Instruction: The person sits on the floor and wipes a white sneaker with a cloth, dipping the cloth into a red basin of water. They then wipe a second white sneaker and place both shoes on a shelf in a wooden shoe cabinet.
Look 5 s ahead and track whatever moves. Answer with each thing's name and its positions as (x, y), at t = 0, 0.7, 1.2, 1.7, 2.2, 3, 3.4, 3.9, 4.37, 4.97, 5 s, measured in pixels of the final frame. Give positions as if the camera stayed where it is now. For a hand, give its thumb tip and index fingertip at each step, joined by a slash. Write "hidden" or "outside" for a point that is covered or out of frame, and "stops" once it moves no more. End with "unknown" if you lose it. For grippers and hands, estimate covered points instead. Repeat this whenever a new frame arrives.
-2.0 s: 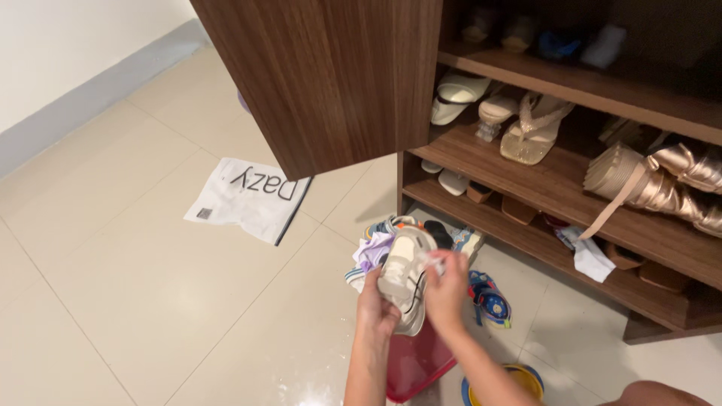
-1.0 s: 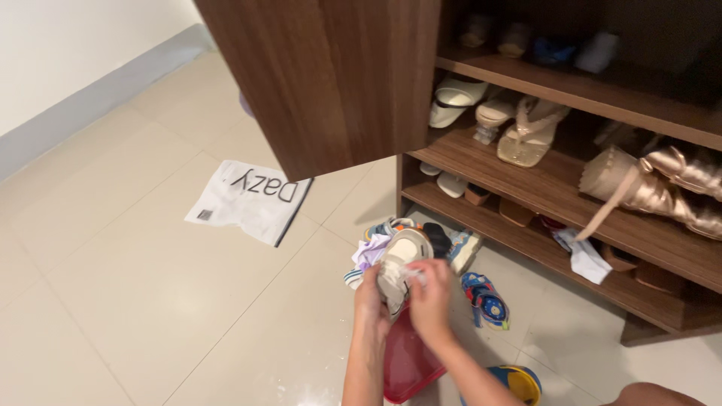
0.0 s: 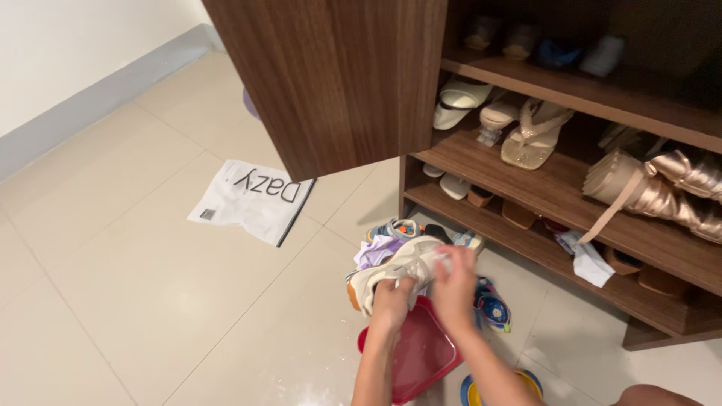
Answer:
white sneaker with orange sole: (396, 270) (395, 270) (392, 270) (395, 266) (388, 264) (383, 266) (386, 266) (388, 258) (387, 256) (380, 250) (381, 250)
small white wiping cloth: (438, 262) (449, 252) (448, 247) (447, 252) (416, 259) (428, 259) (436, 251) (406, 281) (398, 299) (372, 307) (373, 306)
left hand: (408, 277)/(414, 271) (405, 277)/(409, 270) (403, 278)/(405, 270) (413, 285)/(411, 271) (413, 289)/(409, 277) (403, 284)/(399, 273) (400, 281)/(397, 270) (371, 267)/(380, 263) (361, 264)/(370, 259) (339, 252)/(371, 246) (340, 253)/(373, 247)
right hand: (438, 262)/(438, 252) (448, 254)/(451, 245) (452, 257)/(449, 243) (454, 260)/(445, 244) (431, 270)/(417, 258) (438, 271)/(426, 253) (445, 268)/(434, 248) (409, 290)/(412, 276) (396, 302)/(402, 294) (380, 307)/(381, 300) (382, 304)/(384, 295)

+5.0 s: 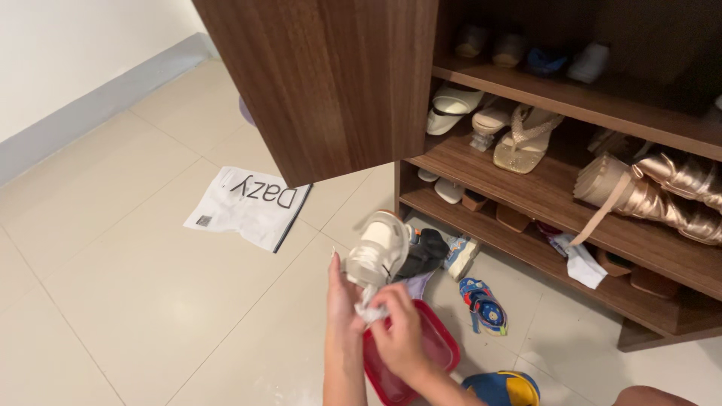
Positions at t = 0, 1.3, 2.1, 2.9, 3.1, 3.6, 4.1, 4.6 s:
white sneaker with orange sole: (378, 253) (377, 239) (392, 258) (393, 276) (382, 276) (382, 283) (392, 287) (398, 285)
small white wiping cloth: (370, 308) (409, 275) (424, 272) (412, 278) (389, 306) (399, 293) (420, 274) (430, 267)
left hand: (337, 257)/(370, 250) (321, 269)/(373, 240) (332, 262)/(376, 249) (336, 259)/(382, 257) (327, 258)/(376, 261) (333, 259)/(376, 262) (346, 260)/(382, 260) (359, 259)/(390, 259)
right hand: (379, 306)/(381, 297) (407, 280)/(410, 272) (425, 271)/(428, 265) (417, 280)/(417, 269) (399, 303)/(397, 294) (408, 295)/(406, 288) (425, 280)/(422, 273) (435, 271)/(434, 265)

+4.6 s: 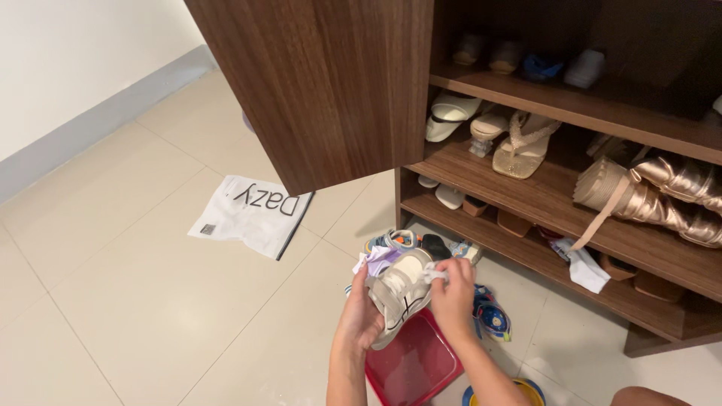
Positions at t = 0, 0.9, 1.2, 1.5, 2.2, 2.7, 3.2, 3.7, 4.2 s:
white sneaker with orange sole: (400, 292) (398, 283) (397, 275) (392, 271) (393, 273) (389, 271) (389, 268) (391, 272) (398, 272)
small white wiping cloth: (433, 274) (420, 273) (446, 259) (385, 278) (431, 249) (437, 253) (435, 245) (425, 257) (445, 257)
left hand: (362, 265)/(393, 266) (389, 270)/(409, 276) (422, 298)/(419, 297) (414, 308)/(418, 301) (415, 304)/(415, 296) (412, 297)/(413, 278) (414, 295)/(411, 288) (403, 303)/(406, 298) (405, 308)/(409, 303)
right hand: (437, 278)/(437, 272) (430, 270)/(429, 264) (446, 261)/(441, 252) (403, 283)/(388, 277) (444, 264)/(434, 249) (450, 265)/(438, 250) (445, 268)/(434, 253) (434, 272)/(421, 260) (451, 264)/(442, 258)

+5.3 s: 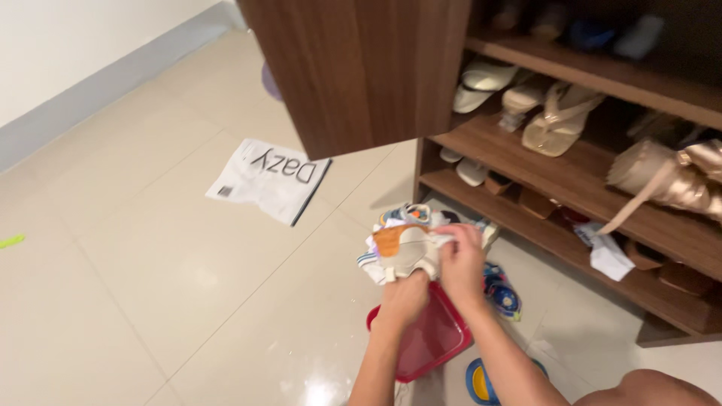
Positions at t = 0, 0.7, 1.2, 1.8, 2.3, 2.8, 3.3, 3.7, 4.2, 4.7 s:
white sneaker with orange sole: (407, 250) (391, 248) (397, 248) (400, 247) (398, 244) (404, 241) (403, 243) (402, 244) (404, 246) (409, 253)
small white wiping cloth: (440, 238) (422, 217) (438, 219) (441, 220) (441, 222) (470, 213) (456, 227) (454, 228) (470, 222) (463, 218)
right hand: (449, 243)/(438, 231) (425, 234)/(424, 223) (433, 232)/(444, 225) (438, 231)/(449, 224) (436, 233)/(447, 224) (463, 225)/(476, 209) (456, 232)/(447, 222) (461, 233)/(451, 222) (464, 234)/(460, 220) (460, 229)/(460, 227)

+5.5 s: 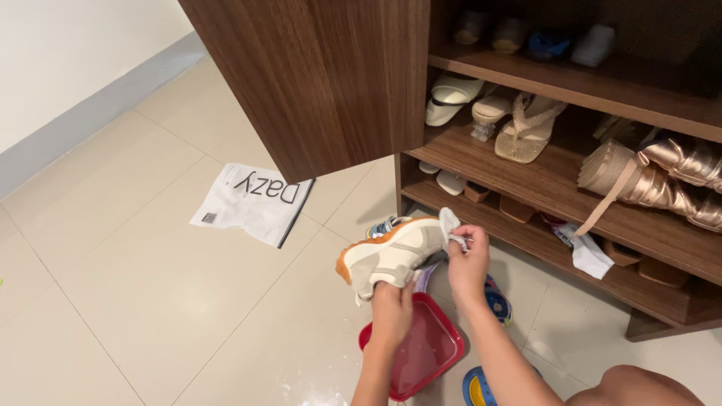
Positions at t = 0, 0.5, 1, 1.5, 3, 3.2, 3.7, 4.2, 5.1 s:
white sneaker with orange sole: (389, 255) (397, 248) (403, 254) (406, 262) (389, 239) (397, 240) (385, 238) (408, 243) (359, 244)
small white wiping cloth: (450, 227) (431, 254) (451, 234) (449, 230) (369, 276) (388, 267) (406, 267) (419, 268) (406, 280)
left hand: (412, 282)/(411, 271) (374, 261)/(402, 251) (398, 267)/(413, 264) (408, 271)/(415, 261) (340, 259)/(377, 240) (340, 259)/(388, 237) (335, 256)/(382, 238) (363, 261)/(410, 241) (336, 254)/(351, 236)
right hand: (453, 242)/(456, 235) (427, 256)/(425, 247) (447, 239)/(445, 230) (443, 232)/(449, 220) (384, 281)/(378, 265) (395, 282)/(397, 279) (406, 277)/(408, 263) (418, 272)/(424, 258) (401, 291)/(403, 258)

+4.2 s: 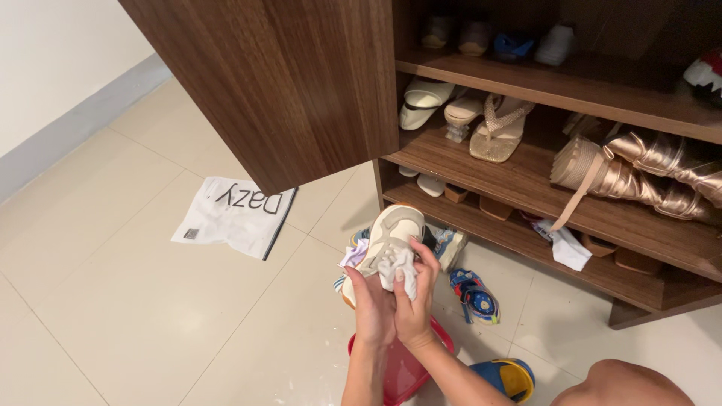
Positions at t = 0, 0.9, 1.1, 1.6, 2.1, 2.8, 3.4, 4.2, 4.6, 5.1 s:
white sneaker with orange sole: (386, 246) (339, 251) (348, 249) (355, 249) (395, 272) (344, 267) (340, 258) (386, 221) (529, 155) (630, 100)
small white wiping cloth: (398, 271) (387, 283) (393, 253) (379, 313) (436, 231) (420, 271) (384, 298) (423, 228) (577, 172) (664, 143)
left hand: (342, 268)/(389, 244) (315, 263)/(330, 243) (327, 261)/(342, 244) (312, 261)/(348, 245) (357, 266)/(378, 260) (324, 273)/(349, 253) (289, 281)/(326, 252) (397, 254)/(409, 264) (521, 200)/(522, 185) (651, 114)/(621, 48)
right hand: (397, 275)/(403, 260) (384, 295)/(382, 262) (388, 272)/(391, 239) (377, 316)/(380, 276) (428, 234)/(435, 196) (415, 270)/(418, 243) (393, 282)/(376, 281) (424, 226)/(423, 205) (591, 149)/(575, 133) (655, 111)/(635, 131)

